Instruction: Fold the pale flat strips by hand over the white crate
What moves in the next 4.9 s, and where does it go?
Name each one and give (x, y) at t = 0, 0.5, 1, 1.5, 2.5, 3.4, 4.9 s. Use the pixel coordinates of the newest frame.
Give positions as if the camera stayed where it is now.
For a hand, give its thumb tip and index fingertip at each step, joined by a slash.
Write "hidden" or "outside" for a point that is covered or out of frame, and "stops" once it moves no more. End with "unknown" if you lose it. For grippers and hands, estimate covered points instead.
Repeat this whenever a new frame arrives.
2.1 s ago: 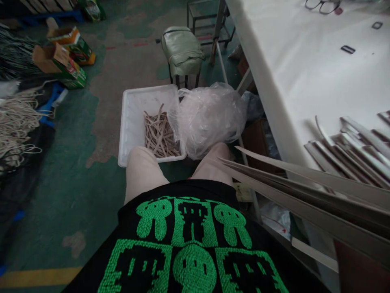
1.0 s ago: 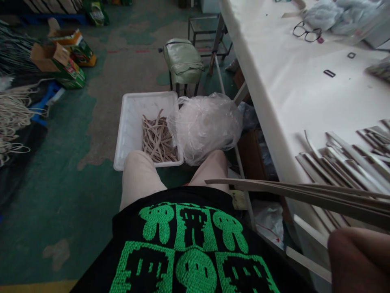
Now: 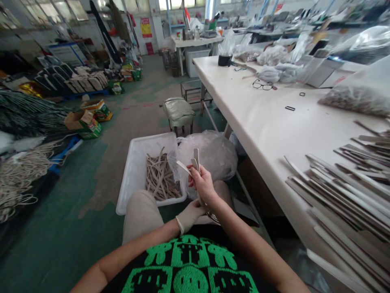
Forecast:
bunch of pale flat strips: (201, 189) (200, 202) (216, 182) (215, 184) (210, 192) (205, 180) (205, 173)
clear plastic sleeve: hidden hidden hidden hidden (188, 186) (183, 200) (155, 171)
left hand: (213, 206)/(212, 203) (206, 215)/(211, 210) (169, 199)/(173, 202) (164, 199)/(170, 200) (193, 183)/(198, 190) (190, 194)/(199, 196) (155, 181)/(158, 183)
right hand: (191, 167)/(187, 169) (187, 196)/(185, 203) (213, 167)/(213, 168) unknown

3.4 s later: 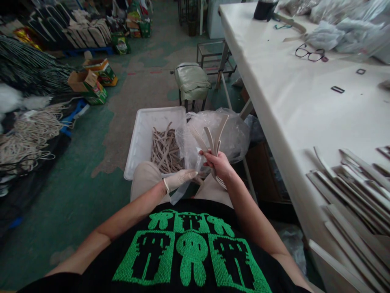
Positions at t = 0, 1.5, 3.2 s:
bunch of pale flat strips: (215, 161) (217, 154) (192, 169)
clear plastic sleeve: (190, 177) (163, 146) (161, 160)
left hand: (199, 173)/(206, 176) (163, 155)/(165, 158) (178, 165)/(175, 163)
right hand: (203, 153)/(200, 154) (206, 145)/(203, 152) (193, 175)/(186, 160)

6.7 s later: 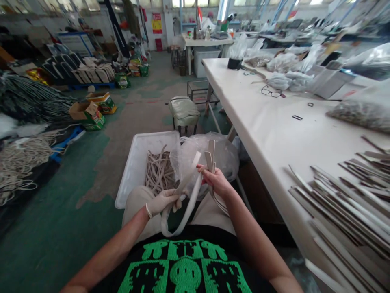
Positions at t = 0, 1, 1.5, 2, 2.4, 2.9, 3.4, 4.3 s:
bunch of pale flat strips: (213, 179) (221, 201) (229, 191) (226, 182) (222, 174) (202, 174) (207, 180) (190, 195)
pale flat strip: (177, 230) (173, 222) hidden hidden hidden hidden hidden hidden
clear plastic sleeve: (177, 230) (173, 222) hidden hidden hidden hidden hidden hidden
clear plastic sleeve: hidden hidden hidden hidden (209, 170) (191, 181) (185, 181) (172, 176)
left hand: (180, 196)/(186, 194) (171, 188)/(171, 197) (152, 150)/(148, 150) (149, 207)/(149, 202) (185, 189)/(188, 185) (199, 186)/(200, 187) (191, 185)/(193, 187) (176, 178)/(179, 178)
right hand: (202, 170)/(198, 172) (211, 204)/(206, 199) (219, 181)/(218, 182) unknown

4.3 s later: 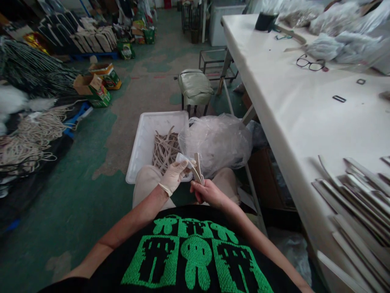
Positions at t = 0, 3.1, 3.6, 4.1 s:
bunch of pale flat strips: (200, 179) (220, 169) (205, 212) (192, 178)
pale flat strip: (191, 166) (196, 189) (189, 183) hidden
clear plastic sleeve: (182, 160) (174, 165) (177, 167) hidden
left hand: (187, 161)/(190, 162) (174, 168)/(177, 165) (175, 169)/(179, 165) unknown
right hand: (190, 183)/(192, 194) (205, 172)/(199, 169) (203, 200)/(197, 198) (194, 178)/(189, 178)

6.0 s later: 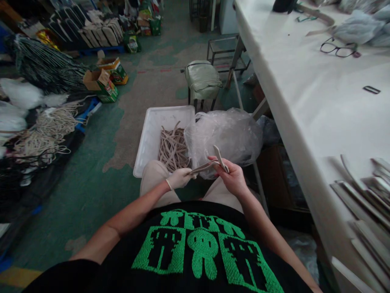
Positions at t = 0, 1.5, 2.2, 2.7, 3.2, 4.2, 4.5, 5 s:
bunch of pale flat strips: (222, 164) (324, 179) (188, 144) (186, 161) (184, 162) (230, 175) (265, 184) (244, 188)
right hand: (214, 165)/(209, 162) (285, 165)/(269, 151) (179, 143)/(177, 145) (180, 155)/(181, 158) (180, 152)/(180, 154) unknown

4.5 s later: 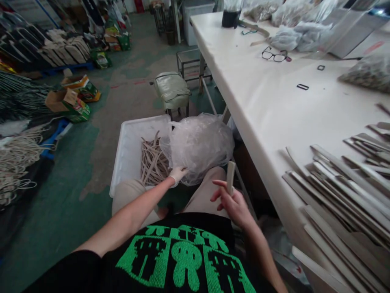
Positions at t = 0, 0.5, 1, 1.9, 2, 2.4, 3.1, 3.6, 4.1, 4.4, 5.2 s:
bunch of pale flat strips: (230, 186) (220, 190) (221, 184) (221, 183) (219, 183) (209, 166) (209, 149) (200, 153) (205, 162) (201, 169) (178, 193)
clear plastic sleeve: hidden hidden hidden (185, 152) (182, 155) (184, 154) (177, 150) (188, 162) (184, 169) (176, 171) (184, 176)
left hand: (188, 170)/(187, 167) (188, 165)/(186, 166) (186, 175)/(186, 175) (185, 156)/(185, 159) (185, 158)/(184, 160) (186, 159)/(187, 157) (178, 152)/(180, 152) (185, 172)/(188, 174) (177, 169)/(180, 170) (162, 162)/(167, 161) (182, 178)/(181, 182)
right hand: (221, 190)/(214, 185) (211, 188)/(205, 188) (213, 184)/(209, 183) (214, 184)/(210, 184) (212, 183)/(208, 184) (202, 170)/(198, 168) (203, 149)/(202, 153) (186, 156)/(184, 159) (195, 163)/(194, 164) (192, 170)/(189, 168) (186, 187)/(178, 185)

